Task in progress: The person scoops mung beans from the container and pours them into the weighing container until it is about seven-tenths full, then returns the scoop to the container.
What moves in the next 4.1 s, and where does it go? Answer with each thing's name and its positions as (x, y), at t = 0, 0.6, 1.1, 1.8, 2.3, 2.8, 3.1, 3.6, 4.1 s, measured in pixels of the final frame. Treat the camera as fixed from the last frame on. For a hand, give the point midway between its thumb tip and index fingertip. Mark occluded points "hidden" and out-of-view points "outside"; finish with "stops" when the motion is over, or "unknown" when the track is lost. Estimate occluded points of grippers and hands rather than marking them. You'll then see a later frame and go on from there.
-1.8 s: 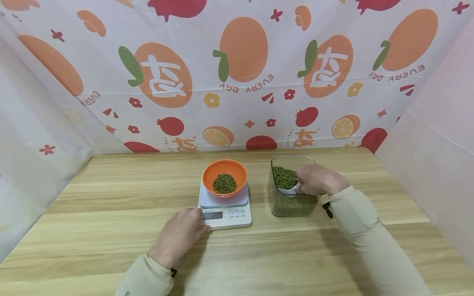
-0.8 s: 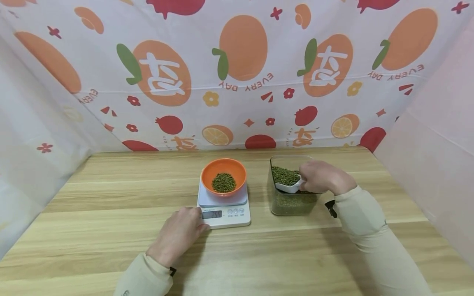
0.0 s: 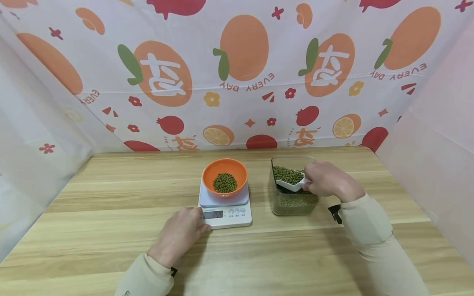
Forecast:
white plastic scoop: (293, 180) (294, 179) (294, 176) (296, 175) (297, 172) (299, 170) (299, 167) (297, 163) (286, 160)
right hand: (296, 188) (297, 188) (297, 188) (299, 188) (302, 188) (304, 184) (303, 183) (303, 179) (292, 175)

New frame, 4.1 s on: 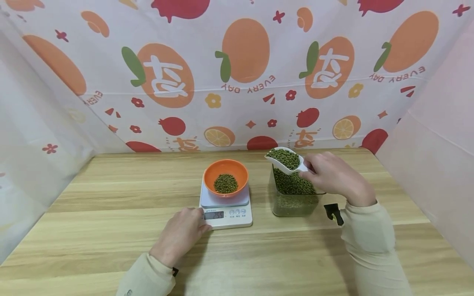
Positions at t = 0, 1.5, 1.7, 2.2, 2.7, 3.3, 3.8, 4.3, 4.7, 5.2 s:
white plastic scoop: (287, 160) (253, 163) (249, 164) (242, 170) (244, 171) (245, 170) (244, 170) stops
right hand: (293, 176) (259, 176) (254, 176) (246, 179) (248, 176) (248, 175) (248, 173) (248, 171) (249, 169) (252, 163)

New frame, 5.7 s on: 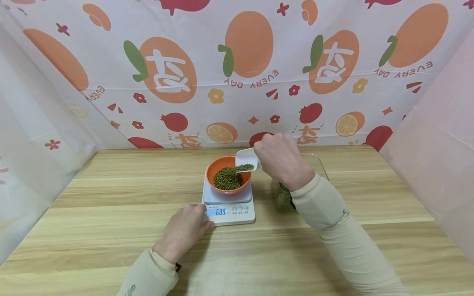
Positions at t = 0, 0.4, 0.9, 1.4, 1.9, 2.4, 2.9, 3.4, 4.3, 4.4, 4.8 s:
white plastic scoop: (247, 160) (247, 159) (245, 158) (247, 158) (254, 154) (261, 153) (268, 151) (275, 149) (290, 153) (291, 153) (295, 157)
right hand: (257, 155) (254, 150) (255, 149) (255, 151) (261, 151) (269, 156) (275, 155) (280, 156) (295, 158) (296, 158) (300, 161)

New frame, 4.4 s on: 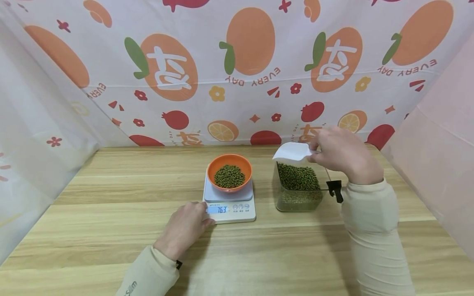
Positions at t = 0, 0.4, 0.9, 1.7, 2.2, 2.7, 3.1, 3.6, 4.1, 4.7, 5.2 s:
white plastic scoop: (293, 152) (297, 155) (299, 160) (301, 167) (302, 174) (304, 177) (305, 179) (302, 183) (299, 184) stops
right hand: (297, 157) (302, 160) (305, 165) (305, 171) (308, 172) (309, 174) (306, 176) (303, 180) (301, 183) (296, 183) (294, 185)

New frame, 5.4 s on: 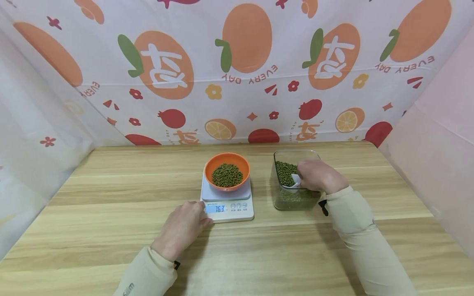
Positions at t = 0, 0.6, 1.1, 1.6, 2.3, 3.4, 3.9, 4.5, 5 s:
white plastic scoop: (295, 182) (295, 182) (294, 182) (294, 181) (292, 178) (291, 175) (291, 171) (294, 170) (295, 168)
right hand: (292, 184) (291, 183) (291, 183) (291, 183) (292, 182) (292, 180) (294, 179) (299, 180) (301, 179)

